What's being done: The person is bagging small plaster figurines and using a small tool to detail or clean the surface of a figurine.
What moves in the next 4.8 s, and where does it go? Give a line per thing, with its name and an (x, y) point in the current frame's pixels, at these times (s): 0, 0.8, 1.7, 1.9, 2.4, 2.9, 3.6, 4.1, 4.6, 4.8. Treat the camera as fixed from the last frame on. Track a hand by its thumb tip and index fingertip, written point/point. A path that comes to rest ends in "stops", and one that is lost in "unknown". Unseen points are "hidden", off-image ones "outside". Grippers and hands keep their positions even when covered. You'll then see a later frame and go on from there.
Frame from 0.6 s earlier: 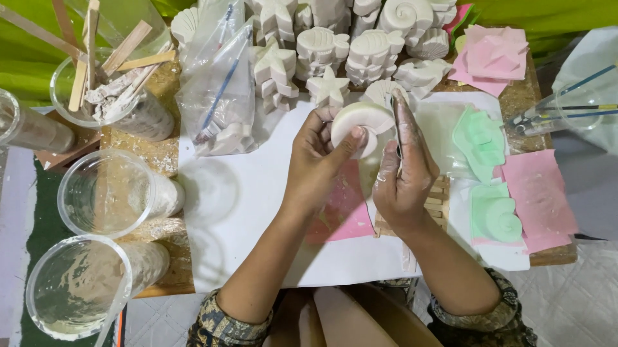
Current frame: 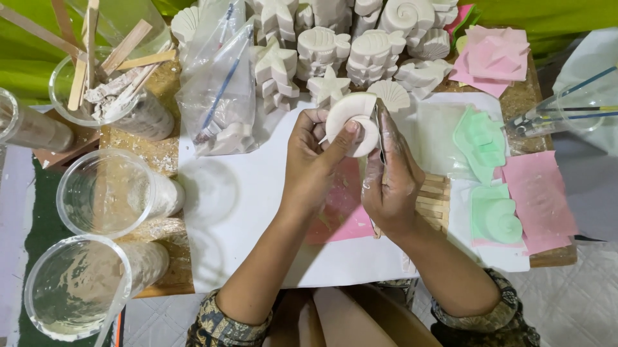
white spiral shell plaster figurine: (353, 124) (333, 111) (341, 104) (335, 101) (333, 101) (338, 102) (344, 107) (352, 110) (353, 111) (348, 109)
folded gray sandpaper: (380, 133) (401, 127) (373, 119) (358, 127) (367, 123) (364, 122) (367, 120) stops
left hand: (353, 126)/(338, 121) (328, 110)/(328, 103) (323, 115)/(331, 105) (311, 113)/(323, 99) (305, 106)/(321, 89) (312, 107)/(329, 92) (319, 118)/(335, 108) (335, 118)/(349, 117) (337, 118)/(342, 127) (331, 116)/(339, 124)
right hand: (379, 151)/(382, 116) (410, 141)/(409, 115) (366, 147)/(361, 119) (354, 157)/(350, 122) (355, 151)/(357, 112) (352, 150)/(364, 115) (356, 149)/(365, 117) (362, 147)/(370, 112) (367, 142)/(372, 110) (361, 144)/(370, 113)

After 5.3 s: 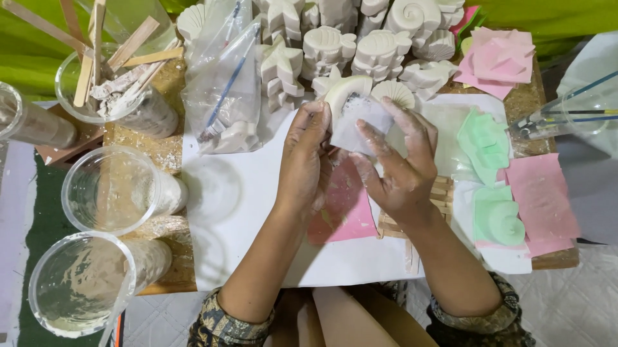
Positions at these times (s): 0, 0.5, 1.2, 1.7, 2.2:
white spiral shell plaster figurine: (346, 100) (337, 95) (323, 92) (323, 94) (331, 99)
folded gray sandpaper: (360, 124) (343, 138) (341, 140) (353, 128) (371, 117)
left hand: (321, 112)/(327, 120) (310, 101)/(320, 110) (289, 98)/(306, 96) (289, 103)/(304, 92) (308, 101)/(326, 97)
right hand: (355, 150)/(357, 124) (338, 161)/(337, 136) (335, 164)/(336, 139) (348, 153)/(351, 130) (362, 149)/(369, 117)

